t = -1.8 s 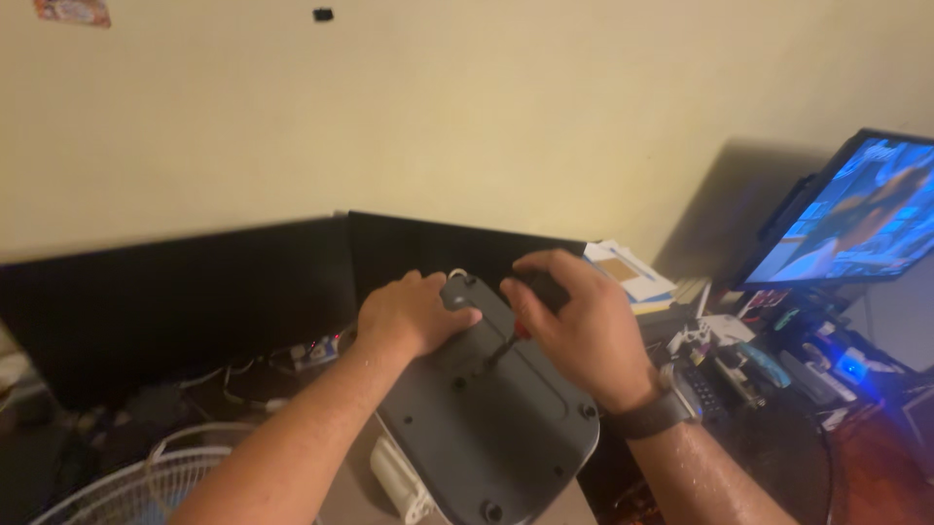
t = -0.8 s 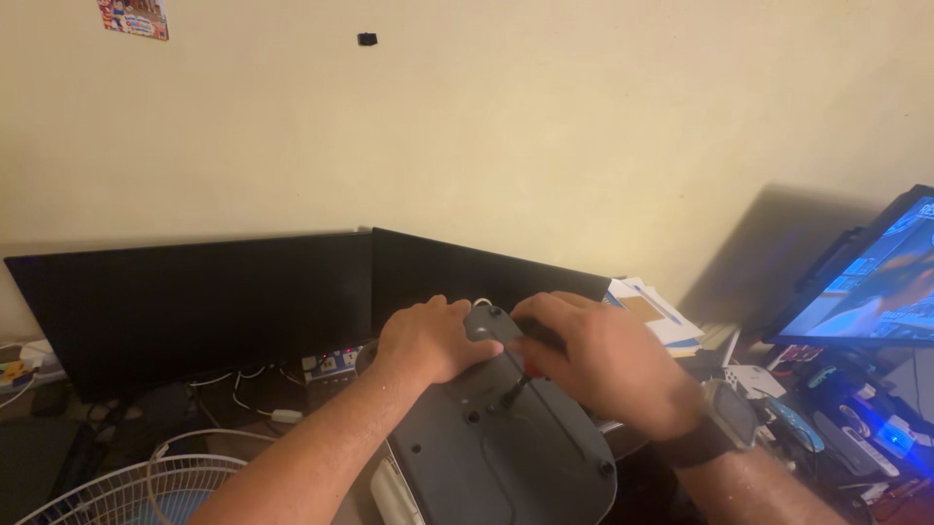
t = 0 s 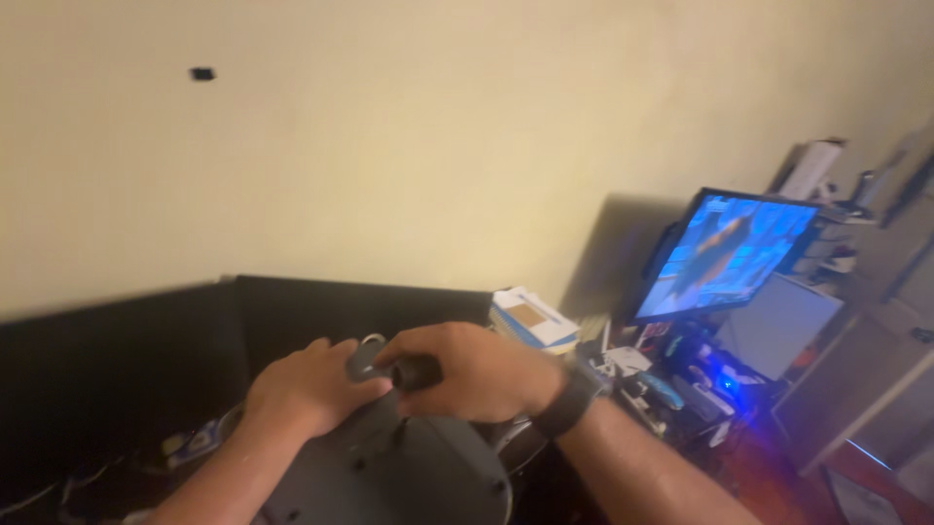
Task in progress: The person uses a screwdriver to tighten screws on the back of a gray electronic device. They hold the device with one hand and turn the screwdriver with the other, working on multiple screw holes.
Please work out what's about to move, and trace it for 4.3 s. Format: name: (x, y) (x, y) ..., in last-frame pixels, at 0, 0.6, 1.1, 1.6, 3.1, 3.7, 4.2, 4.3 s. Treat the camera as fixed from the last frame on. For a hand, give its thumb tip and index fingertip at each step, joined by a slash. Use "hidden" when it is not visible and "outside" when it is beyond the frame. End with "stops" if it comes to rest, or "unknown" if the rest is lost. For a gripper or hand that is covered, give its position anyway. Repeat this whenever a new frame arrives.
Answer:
screwdriver with gray and red handle: (412, 382) (433, 345) (405, 316) (354, 329) (316, 327) stops
gray plastic device: (391, 467) (388, 469) (378, 478) (372, 450) stops
left hand: (387, 382)/(363, 356) (388, 387)/(358, 356) (355, 362)/(356, 343) (330, 330)/(352, 349) (345, 342)/(349, 336) (332, 348)/(341, 337) (335, 343)/(339, 346) (334, 340)/(342, 342)
right hand: (394, 400)/(387, 352) (420, 335)/(440, 333) (388, 305)/(416, 308) (327, 325)/(363, 314) (328, 327)/(304, 277) (326, 347)/(298, 312) (324, 328)/(313, 282) (340, 332)/(319, 293)

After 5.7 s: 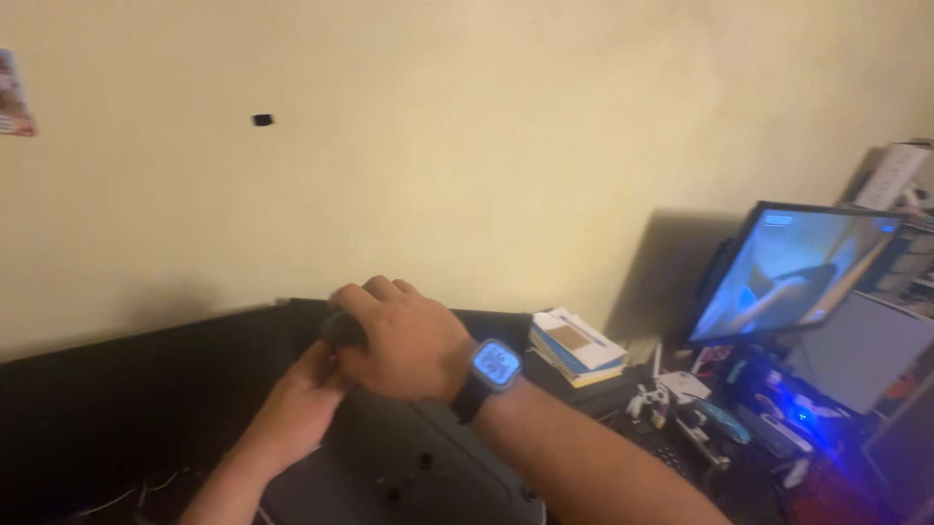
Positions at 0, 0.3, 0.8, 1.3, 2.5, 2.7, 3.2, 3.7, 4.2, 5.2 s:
left hand: (359, 360)/(363, 352) (363, 358)/(362, 339) (364, 361)/(362, 372) (363, 367)/(361, 375) (362, 360)/(366, 347) (362, 356)/(362, 353) (361, 362)/(351, 361) (353, 361)/(328, 350) (351, 365)/(342, 357) (347, 374)/(333, 370)
right hand: (346, 354)/(345, 304) (328, 332)/(363, 318) (351, 338)/(348, 308) (354, 353)/(330, 336) (361, 332)/(326, 324) (363, 338)/(354, 289) (368, 417)/(360, 390) (350, 434)/(341, 411) (356, 391)/(356, 383) (326, 340)/(335, 296)

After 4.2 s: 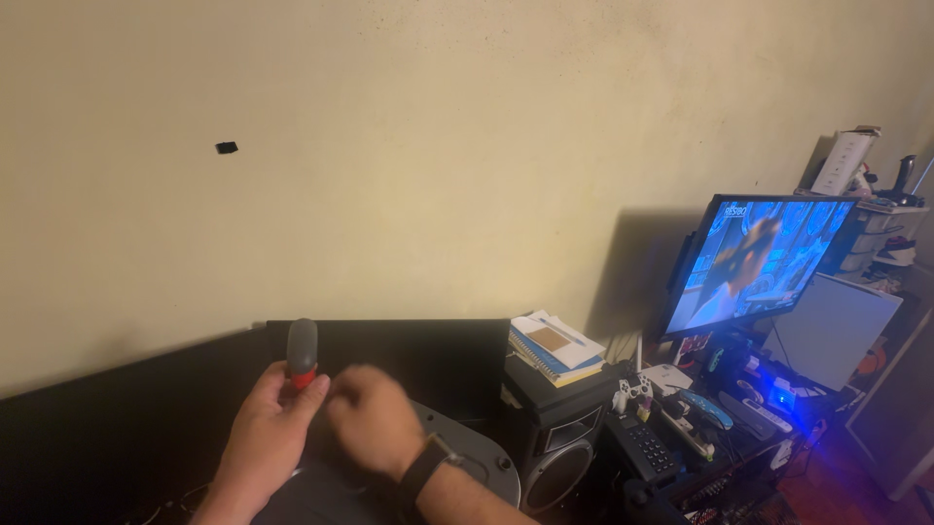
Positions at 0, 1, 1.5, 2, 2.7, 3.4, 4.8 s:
screwdriver with gray and red handle: (302, 365) (302, 357) (327, 357) (397, 363) (399, 381) (405, 379) (431, 394)
left hand: (325, 380)/(317, 373) (322, 389)/(309, 387) (330, 395)/(313, 371) (372, 387)/(376, 387) (386, 404)/(374, 388) (390, 398)/(377, 386) (352, 424)/(365, 390)
right hand: (331, 404)/(332, 397) (294, 356)/(303, 313) (319, 348)/(324, 312) (413, 343)/(408, 325) (421, 365)/(420, 344) (425, 365)/(425, 343) (408, 418)/(432, 315)

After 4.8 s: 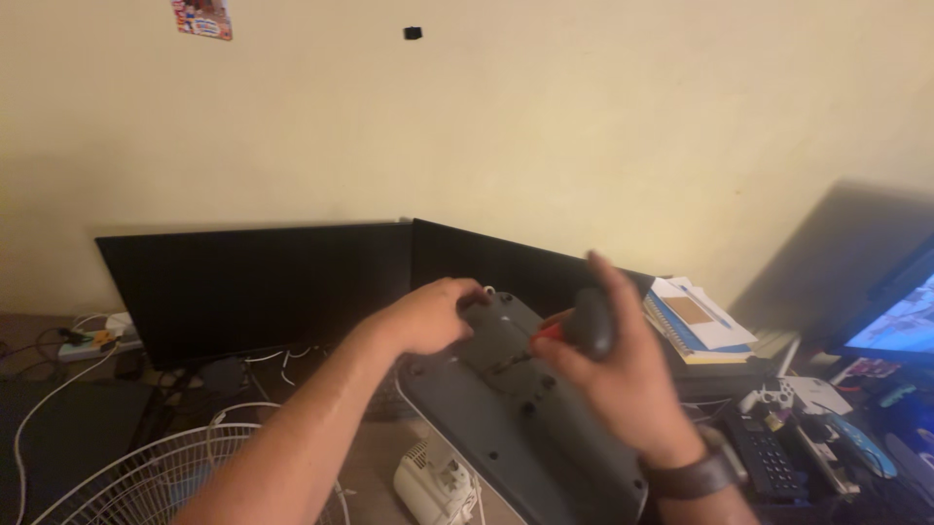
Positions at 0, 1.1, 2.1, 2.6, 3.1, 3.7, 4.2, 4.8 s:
screwdriver with gray and red handle: (569, 330) (414, 302) (387, 306) (402, 312) (407, 323) (407, 311) (409, 305) (408, 303)
gray plastic device: (522, 413) (536, 351) stops
left hand: (470, 331)/(485, 304) (437, 372)/(432, 328) (401, 367)/(394, 363) (404, 366)/(400, 361) (403, 369)/(396, 357) (402, 361)/(396, 351) (399, 349)/(396, 340) (391, 344)/(391, 335)
right hand: (540, 346)/(589, 249) (411, 316)/(440, 231) (400, 323)/(413, 306) (417, 323)/(412, 293) (433, 321)/(419, 317) (395, 317)/(396, 264) (412, 296)/(442, 237) (416, 298)/(438, 250)

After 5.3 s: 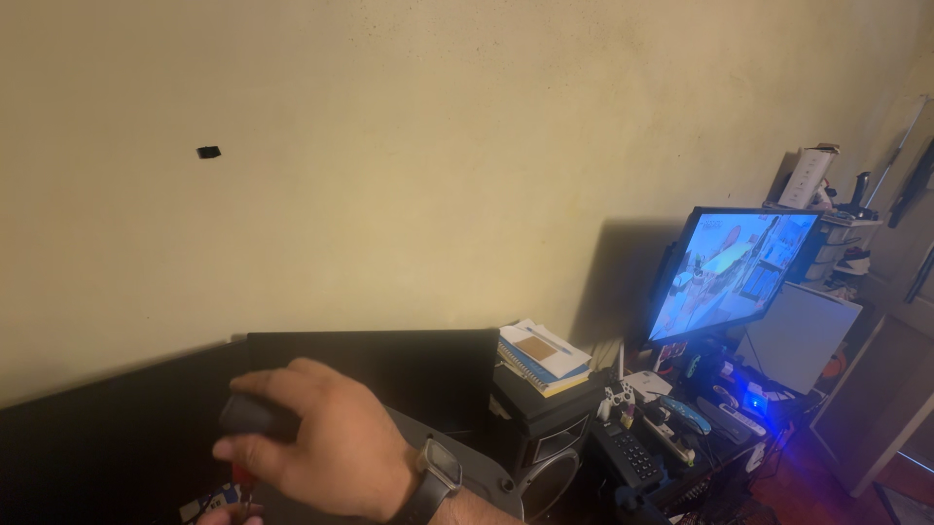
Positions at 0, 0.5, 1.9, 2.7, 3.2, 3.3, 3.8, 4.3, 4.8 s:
screwdriver with gray and red handle: (250, 445) (369, 433) (402, 440) (387, 462) (388, 470) (385, 468) (366, 474) (346, 454) (356, 465)
left hand: (247, 493)/(247, 480) (231, 499)/(234, 485) (256, 505)/(250, 500) (261, 488)/(257, 486) (285, 482)/(279, 479) (303, 484)/(296, 479) (343, 504)/(335, 496) (331, 520)/(337, 485) outside/(338, 501)
right hand: (229, 451)/(241, 381) (342, 446)/(347, 385) (385, 452)/(395, 398) (361, 486)/(381, 411) (389, 500)/(367, 445) (385, 493)/(371, 442) (375, 503)/(351, 456) (348, 484)/(356, 428) (348, 480)/(354, 411)

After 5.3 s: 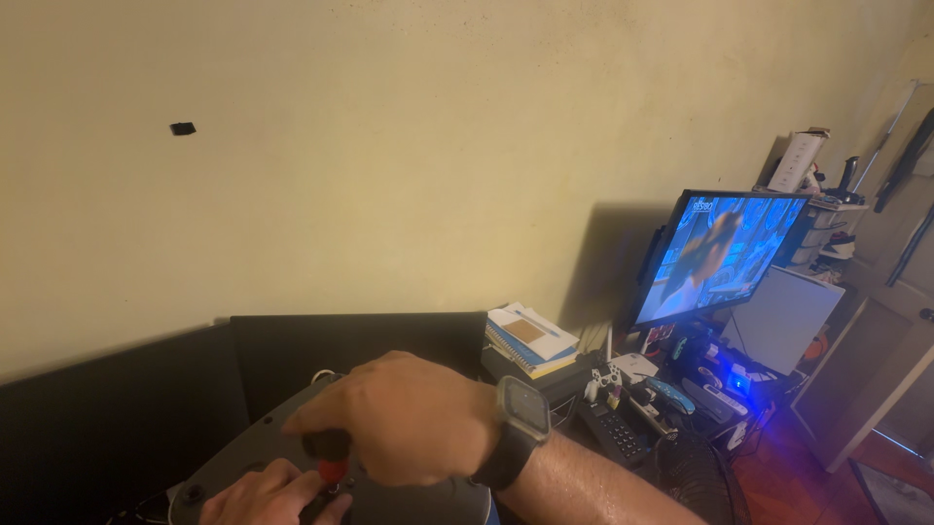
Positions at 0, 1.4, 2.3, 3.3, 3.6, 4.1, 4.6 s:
screwdriver with gray and red handle: (330, 458) (335, 445) (327, 451) (334, 438) (327, 461) (324, 463) (320, 457)
right hand: (360, 452)/(291, 440) (345, 463)/(354, 434) (331, 454)/(308, 426) (333, 456)/(350, 417) (344, 453)/(328, 461) (355, 460)/(332, 465) (330, 462)/(313, 439)

